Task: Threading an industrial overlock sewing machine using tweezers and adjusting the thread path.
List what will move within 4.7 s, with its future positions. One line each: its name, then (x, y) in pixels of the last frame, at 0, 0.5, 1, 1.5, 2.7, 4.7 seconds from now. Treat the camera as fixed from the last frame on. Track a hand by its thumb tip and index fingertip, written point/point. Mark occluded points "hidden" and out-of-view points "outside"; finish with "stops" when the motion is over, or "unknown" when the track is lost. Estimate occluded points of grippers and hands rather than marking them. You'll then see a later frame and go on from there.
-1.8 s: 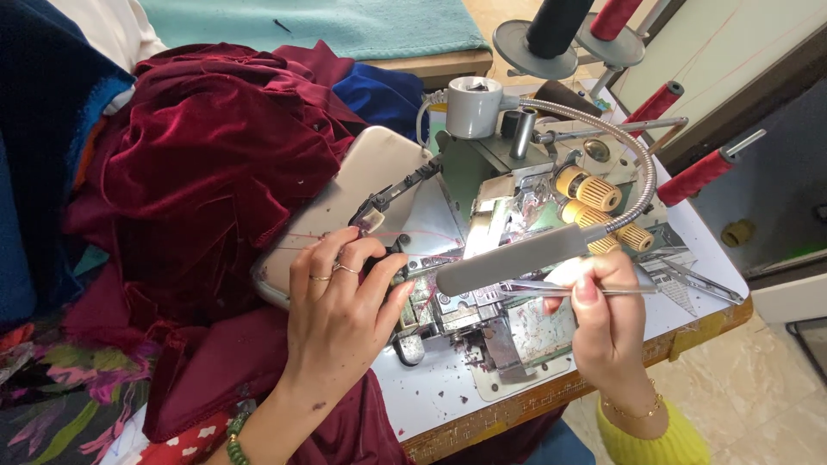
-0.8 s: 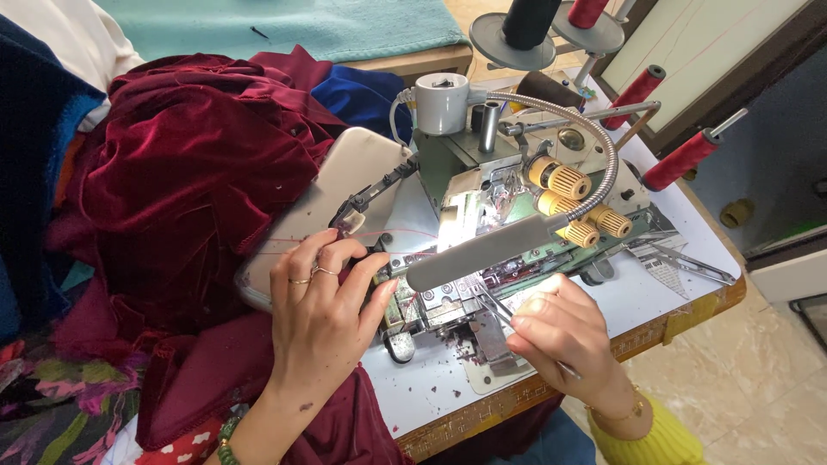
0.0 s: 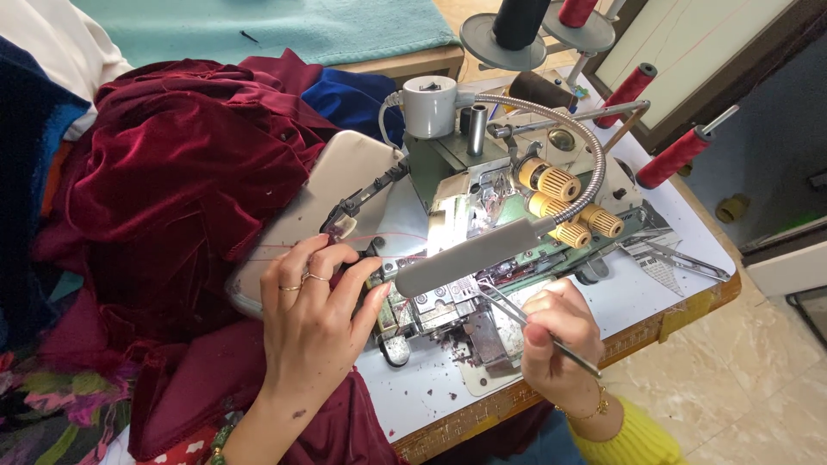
metal tweezers: (539, 329) (545, 347) (521, 347) (553, 328) (559, 327) hidden
left hand: (384, 279)/(375, 265) (383, 279)/(374, 265) (362, 281)/(376, 263) (383, 277)/(377, 262) (383, 274)/(372, 257) (348, 260)/(353, 252)
right hand: (533, 333)/(531, 336) (544, 354)/(531, 337) (508, 348)/(498, 336) (552, 337)/(545, 319) (562, 337)/(563, 315) unknown

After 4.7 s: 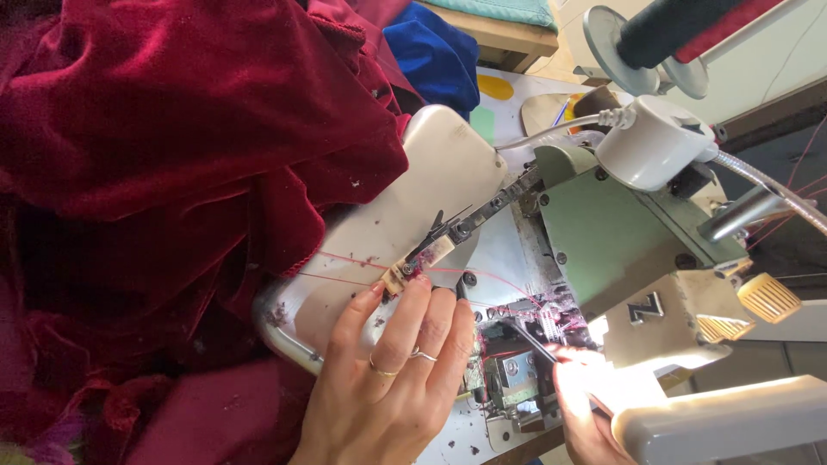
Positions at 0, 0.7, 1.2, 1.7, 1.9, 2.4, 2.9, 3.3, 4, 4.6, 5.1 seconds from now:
metal tweezers: hidden (540, 344) (544, 346) (548, 383) (542, 378) (584, 397) (565, 379) (562, 368) (567, 374) (545, 370) (539, 348)
left hand: (460, 322)/(460, 306) (475, 324)/(462, 308) (475, 329)/(461, 308) (477, 336)/(468, 312) (474, 336)/(468, 315) (467, 331)/(465, 314) (470, 330)/(465, 315) (471, 333)/(463, 317) (470, 330)/(457, 314) (469, 328)/(455, 317) (501, 383)/(479, 357)

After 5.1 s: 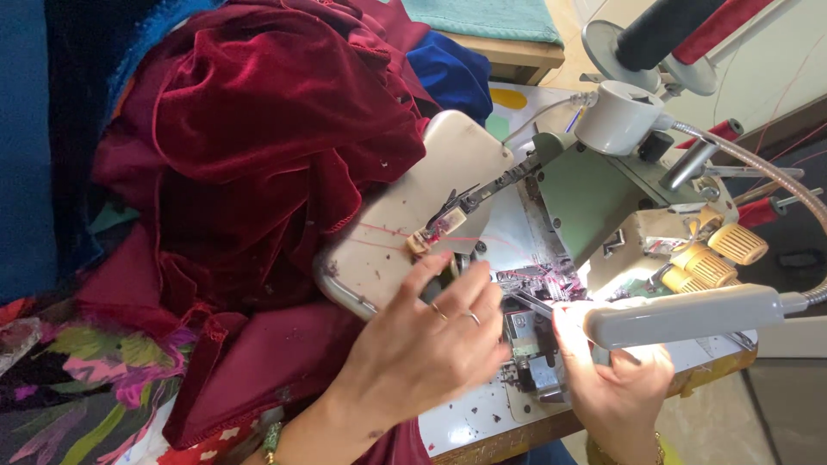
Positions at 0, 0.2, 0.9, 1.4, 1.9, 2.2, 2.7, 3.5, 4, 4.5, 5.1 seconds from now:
metal tweezers: (549, 314) (545, 309) (555, 346) (583, 371) (655, 431) (595, 387) (545, 385) (587, 430) outside (632, 438) hidden
thin red thread: (530, 261) (530, 261) (530, 261) (530, 261) (495, 299) (475, 320) (445, 352) (497, 374) (504, 361) (531, 335) (564, 315)
left hand: (507, 325)/(487, 304) (506, 358)/(479, 314) (464, 300)/(462, 304) (478, 304)/(472, 333) (498, 340)/(485, 347) (454, 340)/(458, 336) (437, 400)/(435, 395) (481, 394)/(479, 416) (502, 396)/(503, 415) (523, 374)/(525, 394) (534, 377)/(529, 376)
right hand: (562, 314)/(563, 321) (554, 312)/(562, 316) (594, 343)/(646, 340) (599, 365)/(638, 383) (638, 420)/(623, 405) (584, 386)/(575, 378) (541, 385)/(544, 378) (580, 426)/(584, 428) (648, 464)/(646, 462) (627, 437)/(608, 433) outside

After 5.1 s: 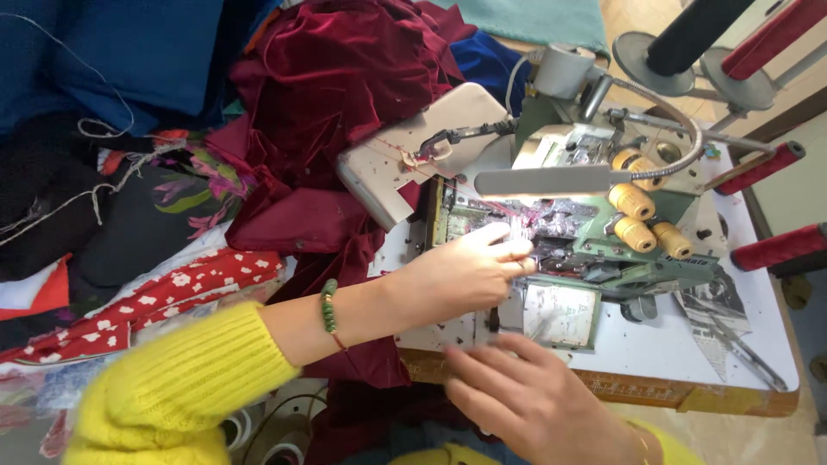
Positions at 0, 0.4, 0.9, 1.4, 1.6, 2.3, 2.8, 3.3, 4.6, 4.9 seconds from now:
metal tweezers: hidden hidden hidden (541, 345) (568, 333) (544, 335) hidden hidden (536, 346) (541, 349)
thin red thread: (532, 258) (505, 268) (491, 271) (496, 278) (508, 289) (467, 286) hidden hidden (499, 318) (504, 317)
left hand: (486, 292)/(485, 294) (480, 277)/(482, 289) (485, 272)/(478, 269) (486, 265)/(482, 263) (488, 277)/(483, 272) (422, 268)/(408, 275) (427, 275)/(427, 281) (460, 293)/(477, 267) (503, 316)/(516, 307) (506, 315)/(515, 310)
right hand: (459, 401)/(451, 384) (495, 361)/(475, 346) (502, 302)/(506, 274) (516, 333)/(500, 310) (542, 315)/(524, 316) (515, 316)/(504, 303) (468, 300)/(482, 256) (401, 402)/(410, 383) (500, 319)/(501, 328) (514, 320)/(508, 323)

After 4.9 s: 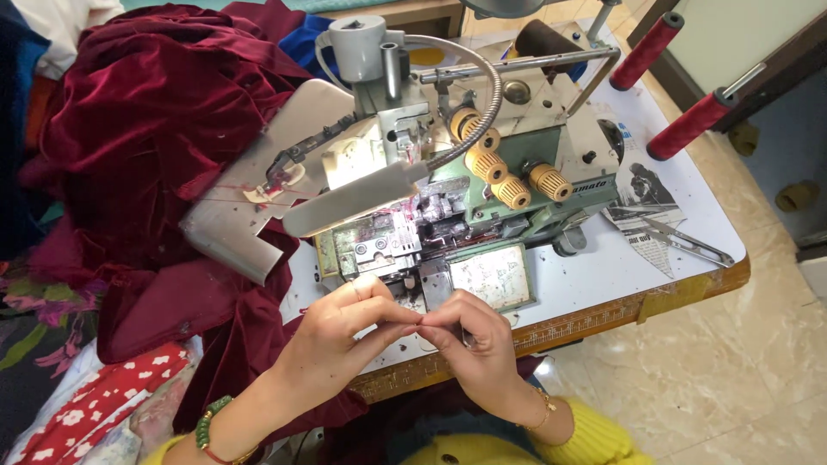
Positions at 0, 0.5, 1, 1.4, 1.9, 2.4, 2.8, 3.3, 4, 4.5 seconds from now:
metal tweezers: (459, 347) (469, 349) (479, 351) (475, 338) (466, 345) (485, 333) (472, 343) (468, 331) hidden hidden
thin red thread: (420, 323) (431, 322) (438, 327) (434, 320) (433, 314) (430, 295) (420, 300) (407, 300) (338, 227) (356, 206)
left hand: (411, 329)/(417, 320) (325, 268)/(319, 260) (435, 341)/(441, 309) (424, 322)/(423, 326) (424, 310)/(405, 328) (414, 295)/(395, 321) (411, 296)/(395, 319) (390, 304)/(381, 310) (320, 218)/(306, 239) (340, 207)/(332, 219)
right hand: (424, 327)/(423, 329) (439, 330)/(440, 326) (441, 335)/(439, 331) (444, 323)/(440, 331) (440, 319)/(441, 340) (453, 324)/(444, 300) (431, 314)/(430, 305) (424, 303)/(425, 301) (645, 122)/(639, 120) (632, 125)/(620, 125)

